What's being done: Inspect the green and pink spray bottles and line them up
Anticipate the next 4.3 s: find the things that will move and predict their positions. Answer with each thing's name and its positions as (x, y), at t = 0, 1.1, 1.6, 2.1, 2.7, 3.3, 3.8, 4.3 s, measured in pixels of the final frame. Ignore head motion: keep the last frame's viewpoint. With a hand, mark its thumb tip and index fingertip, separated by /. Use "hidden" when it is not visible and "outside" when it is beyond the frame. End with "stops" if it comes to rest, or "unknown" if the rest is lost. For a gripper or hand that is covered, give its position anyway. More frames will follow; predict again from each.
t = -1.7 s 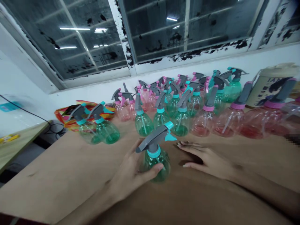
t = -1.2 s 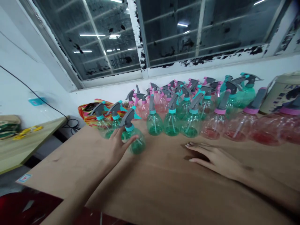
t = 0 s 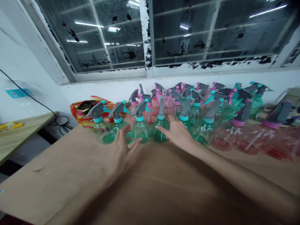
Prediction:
green spray bottle with grey trigger: (161, 124) (173, 171) hidden hidden (209, 167) (205, 166) (208, 165) (203, 161)
left hand: (140, 139)/(132, 125) (193, 169)/(181, 138) unknown
right hand: (159, 126)/(164, 116) (166, 187)/(175, 159) (237, 197)/(220, 166) (234, 181)/(221, 159) (234, 179)/(221, 157) (236, 178)/(224, 156) stops

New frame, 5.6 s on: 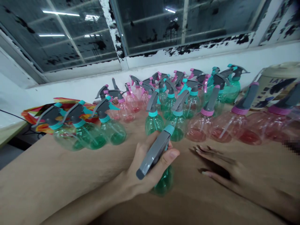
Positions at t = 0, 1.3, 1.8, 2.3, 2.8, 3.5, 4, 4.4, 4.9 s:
green spray bottle with grey trigger: (159, 166) hidden (159, 164) (158, 162) (158, 162) (157, 164) (158, 164) (156, 166) (134, 161)
right hand: (208, 172)/(198, 148) (208, 172)/(198, 149) (207, 171)/(198, 149) (208, 172)/(199, 148) (207, 172)/(198, 149) (207, 171)/(198, 148) (206, 174)/(198, 150) (178, 197)/(174, 158) (134, 182)/(144, 152)

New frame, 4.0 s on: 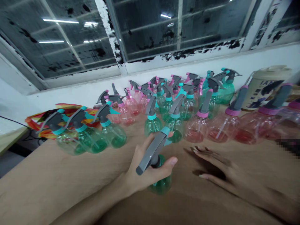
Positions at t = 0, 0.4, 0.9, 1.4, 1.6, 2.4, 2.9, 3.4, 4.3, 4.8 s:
green spray bottle with grey trigger: (157, 164) (156, 166) (136, 162) (131, 140) (133, 135) (132, 129) stops
green spray bottle with grey trigger: (153, 123) (153, 123) (153, 123) (153, 123) (153, 123) (153, 125) (151, 137) (156, 194) (167, 163) (165, 163)
left hand: (174, 158)/(170, 138) (167, 162)/(162, 136) (128, 178)/(123, 153) (128, 156)/(121, 142) (132, 151)/(125, 140) (132, 145)/(121, 131) (129, 169)/(128, 151) (176, 185)/(165, 146) (175, 150)/(183, 137) (176, 146)/(178, 150)
right hand: (205, 174)/(196, 150) (178, 196)/(173, 159) (136, 183)/(145, 154) (132, 154)/(136, 134) (139, 150)/(142, 137) (145, 130)/(158, 115) (145, 141)/(159, 127) (151, 221)/(165, 174) (190, 174)/(180, 158) (191, 174)/(182, 160)

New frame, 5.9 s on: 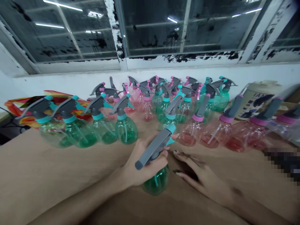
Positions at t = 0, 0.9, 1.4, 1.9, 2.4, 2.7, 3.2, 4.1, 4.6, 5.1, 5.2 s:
left hand: (164, 154)/(176, 141) (169, 148)/(174, 138) (167, 146)/(168, 141) (169, 149)/(172, 142) (169, 151)/(174, 140) (167, 150)/(166, 146) (168, 151)/(172, 140) stops

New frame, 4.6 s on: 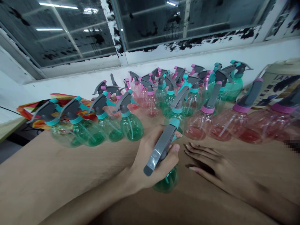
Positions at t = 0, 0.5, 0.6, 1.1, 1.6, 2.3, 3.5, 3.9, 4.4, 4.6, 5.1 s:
green spray bottle with grey trigger: (164, 162) (164, 162) (164, 162) (165, 166) (151, 136) (154, 120) (151, 116) stops
green spray bottle with grey trigger: (177, 116) (177, 116) (177, 116) (177, 116) (177, 116) (177, 116) (176, 123) (160, 182) (150, 186) (157, 167) (165, 155)
right hand: (195, 170)/(186, 152) (194, 170)/(186, 152) (194, 170)/(186, 152) (194, 169)/(185, 152) (193, 169)/(185, 153) (189, 144)/(186, 127) (172, 128)/(183, 116) (151, 200)/(168, 166) (182, 189)/(176, 162) (195, 173)/(186, 159) (196, 168)/(185, 157)

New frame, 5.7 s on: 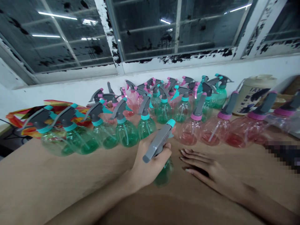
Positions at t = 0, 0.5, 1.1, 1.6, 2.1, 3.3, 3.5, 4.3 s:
left hand: (167, 145)/(169, 147) (166, 146)/(168, 148) (171, 143)/(173, 143) (169, 143)/(174, 137) (170, 143)/(174, 136) (166, 147)/(170, 141) (167, 146)/(172, 140) (170, 145)/(173, 139)

